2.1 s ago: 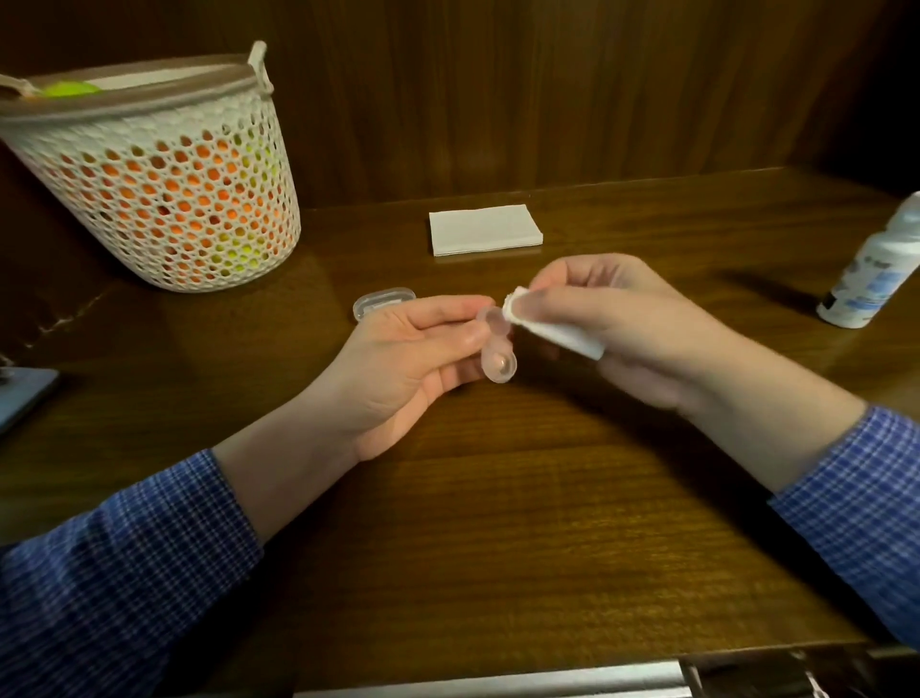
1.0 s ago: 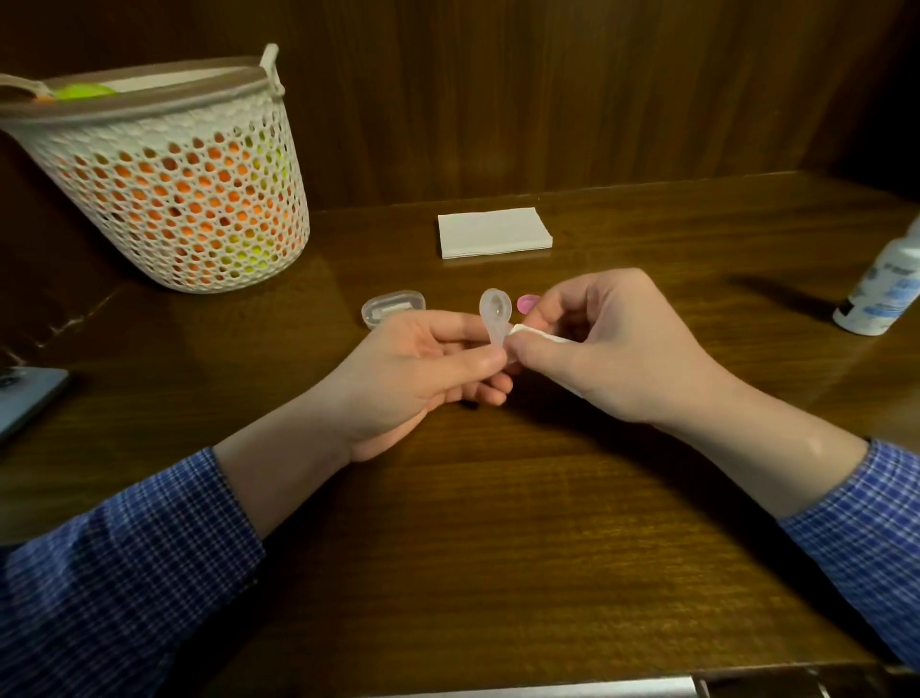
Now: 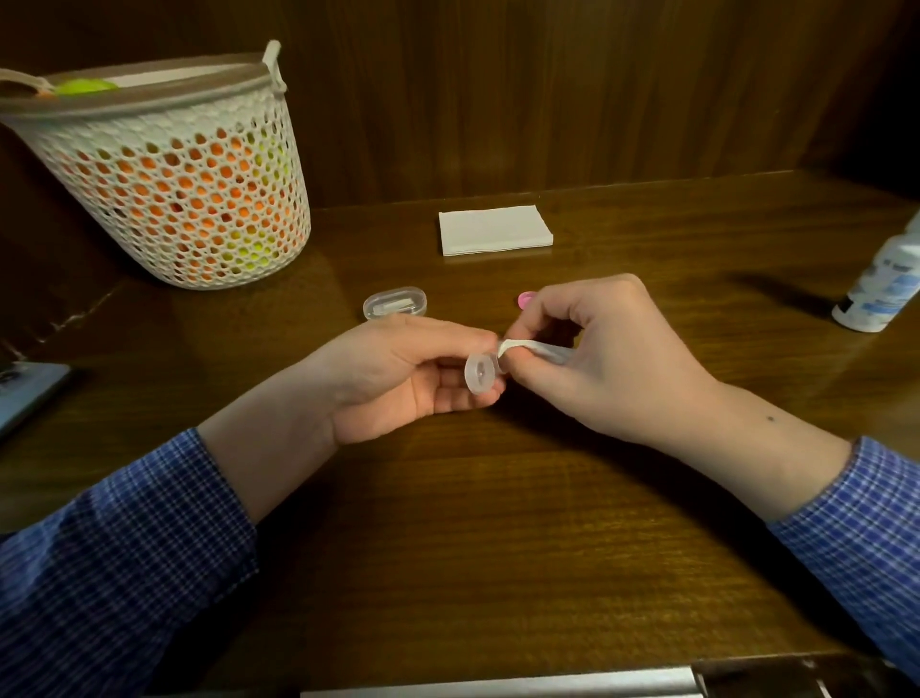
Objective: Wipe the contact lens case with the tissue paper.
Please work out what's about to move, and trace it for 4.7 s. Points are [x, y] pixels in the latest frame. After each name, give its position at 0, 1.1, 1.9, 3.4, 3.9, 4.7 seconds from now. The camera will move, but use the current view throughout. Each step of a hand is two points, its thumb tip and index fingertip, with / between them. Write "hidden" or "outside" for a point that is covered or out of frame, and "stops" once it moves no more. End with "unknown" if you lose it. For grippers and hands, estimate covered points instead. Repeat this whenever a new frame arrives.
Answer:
clear double-well contact lens case: [486, 368] [505, 362] [502, 321] stops
small folded white tissue: [535, 348] [547, 366] [540, 334] [541, 361] stops
left hand: [494, 344]/[519, 356] [501, 360]/[510, 319] [487, 338]/[513, 337] [486, 336]/[505, 317] [496, 352]/[511, 321] [492, 350]/[511, 322]
right hand: [496, 348]/[498, 354] [498, 350]/[501, 355] [499, 332]/[513, 334] [507, 338]/[516, 328] [502, 354]/[517, 358] [495, 336]/[512, 346]

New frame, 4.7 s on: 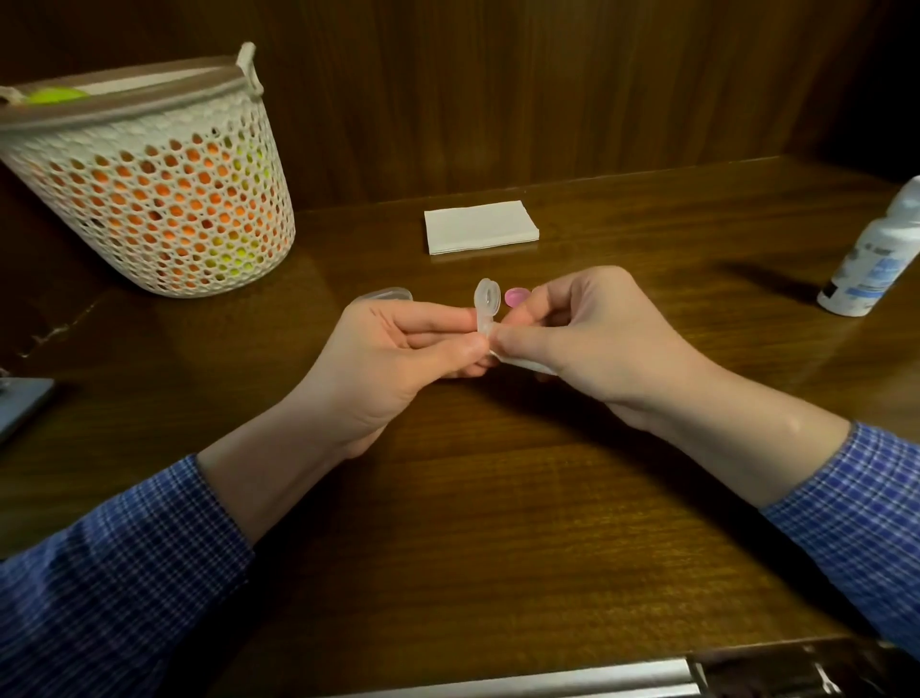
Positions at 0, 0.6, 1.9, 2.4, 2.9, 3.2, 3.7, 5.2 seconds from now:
clear double-well contact lens case: [487, 317] [478, 352] [473, 311] [476, 314] [480, 328] [475, 325] [481, 317] [482, 308]
small folded white tissue: [525, 363] [535, 339] [522, 352] [534, 299] [530, 315] [526, 308] [522, 293] [514, 333]
left hand: [476, 349]/[495, 320] [473, 312]/[498, 344] [464, 310]/[493, 304] [472, 311]/[500, 294] [475, 322]/[499, 299] [470, 306]/[510, 311] [471, 303]/[503, 304] [473, 316]/[467, 265]
right hand: [480, 334]/[497, 344] [489, 343]/[487, 341] [482, 325]/[495, 329] [499, 299]/[503, 293] [492, 314]/[484, 304] [484, 307]/[479, 299] [495, 290]/[497, 274] [498, 324]/[491, 300]

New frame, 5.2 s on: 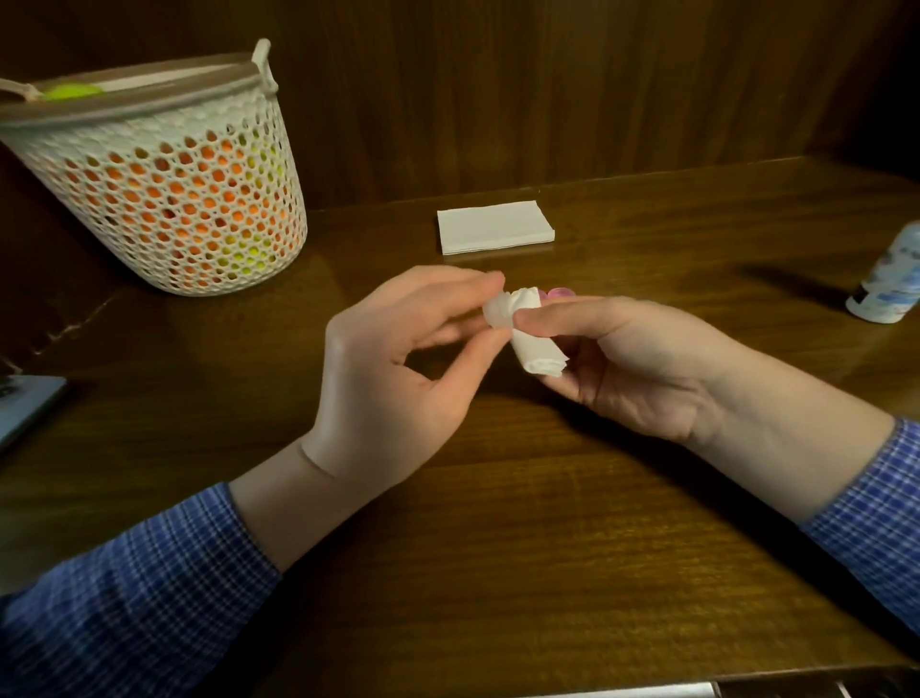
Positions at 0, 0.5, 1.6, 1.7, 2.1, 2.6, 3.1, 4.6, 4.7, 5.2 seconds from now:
clear double-well contact lens case: [502, 311] [507, 347] [495, 330] [491, 325] [484, 311] [500, 303] [505, 362] stops
small folded white tissue: [533, 337] [540, 341] [539, 344] [538, 351] [529, 346] [568, 320] [627, 254] [532, 235] [536, 260] [514, 291]
pink lens case cap: [559, 294] [559, 294] [559, 294] [559, 294] [559, 294] [559, 294] [559, 294] [486, 296] [483, 295] [500, 319]
left hand: [492, 319]/[487, 267] [496, 334]/[501, 311] [483, 314]/[497, 294] [476, 307]/[488, 290] [485, 310]/[477, 266] [493, 321]/[482, 277] [510, 367]/[508, 297] [476, 279]/[517, 279] [468, 281]/[506, 280] [490, 303]/[526, 306]
right hand: [518, 328]/[508, 302] [509, 329]/[527, 322] [508, 330]/[503, 330] [508, 335]/[499, 332] [505, 336]/[500, 312] [528, 314]/[495, 314] [631, 256]/[640, 225] [531, 265]/[516, 271] [538, 263]/[531, 241] [506, 298]/[507, 292]

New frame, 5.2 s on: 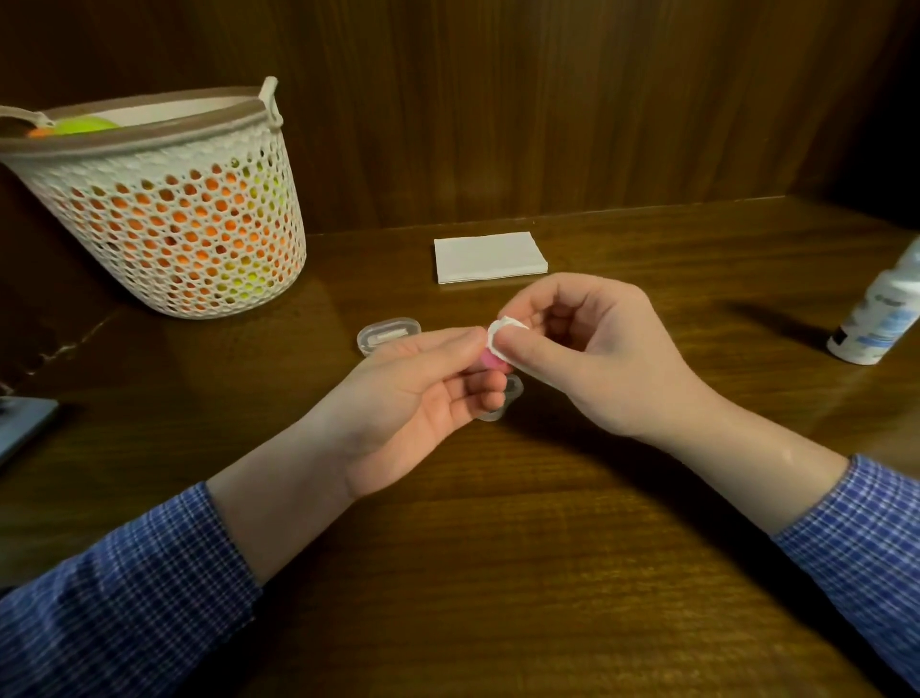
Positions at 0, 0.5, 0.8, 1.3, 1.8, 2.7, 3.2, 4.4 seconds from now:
small folded white tissue: [506, 330] [523, 339] [524, 346] [529, 337] [524, 349] [530, 347] [533, 339] [526, 349]
left hand: [482, 341]/[517, 345] [481, 363]/[491, 325] [478, 355]/[509, 340] [498, 363]/[498, 306] [476, 343]/[515, 355] [482, 349]/[518, 355] [491, 362]/[495, 309] [487, 370]/[503, 322]
right hand: [498, 337]/[499, 330] [491, 333]/[500, 347] [492, 334]/[495, 338] [497, 321]/[498, 348] [486, 342]/[490, 345] [492, 334]/[497, 339] [490, 322]/[505, 346] [492, 336]/[498, 361]

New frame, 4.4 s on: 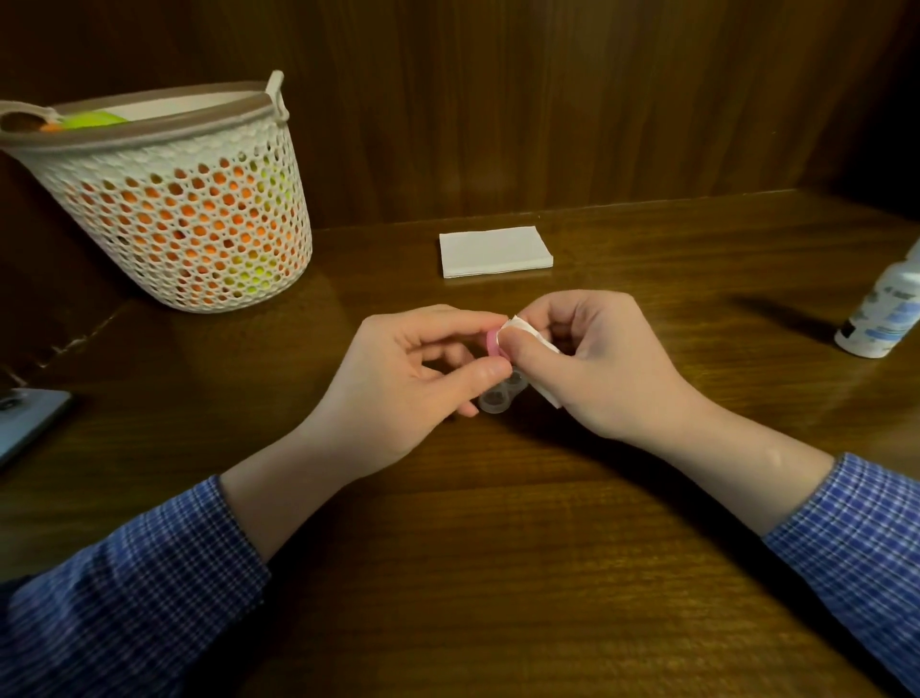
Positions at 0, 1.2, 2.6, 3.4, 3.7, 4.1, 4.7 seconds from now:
small folded white tissue: [532, 341] [557, 303] [505, 307] [495, 331] [492, 340] [492, 331] [504, 320]
pink lens case cap: [494, 343] [424, 384] hidden hidden hidden hidden [412, 394]
pink lens case cap: hidden [529, 322] [444, 336] [452, 352] [459, 358] [453, 346] [463, 329]
left hand: [492, 362]/[508, 314] [440, 384]/[440, 379] [439, 331]/[471, 346] [446, 342]/[474, 348] [450, 347]/[480, 350] [439, 347]/[468, 337] [440, 323]/[452, 313]
right hand: [498, 328]/[504, 353] [513, 327]/[537, 297] [477, 322]/[476, 310] [454, 329]/[463, 330] [452, 336]/[462, 343] [451, 318]/[464, 336] [464, 312]/[460, 322]

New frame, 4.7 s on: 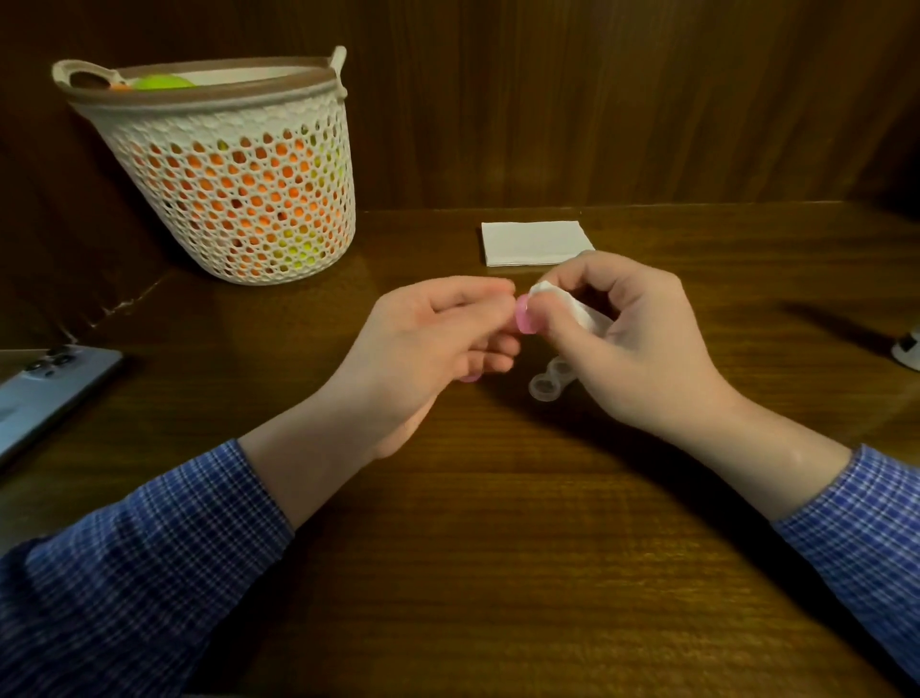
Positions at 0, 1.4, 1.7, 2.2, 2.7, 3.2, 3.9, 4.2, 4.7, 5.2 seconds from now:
small folded white tissue: [571, 307] [559, 325] [556, 317] [561, 320] [557, 317] [559, 310] [546, 323] [562, 343] [587, 312] [570, 297]
pink lens case cap: [526, 314] [516, 338] [520, 327] [518, 329] [515, 323] [515, 314] [513, 324] [508, 312] [502, 314] [519, 329]
left hand: [507, 305]/[513, 298] [512, 321]/[537, 334] [507, 335]/[521, 310] [510, 313]/[535, 344] [503, 337]/[526, 314] [518, 344]/[516, 289] [514, 352]/[516, 306] [509, 340]/[511, 293] [506, 335]/[500, 291] [525, 344]/[515, 287]
right hand: [530, 296]/[525, 306] [517, 313]/[516, 316] [514, 303]/[519, 324] [522, 308]/[524, 314] [513, 302]/[519, 315] [518, 298]/[526, 330] [506, 312]/[517, 344] [511, 327]/[526, 345] [551, 293]/[542, 285] [522, 318]/[521, 340]

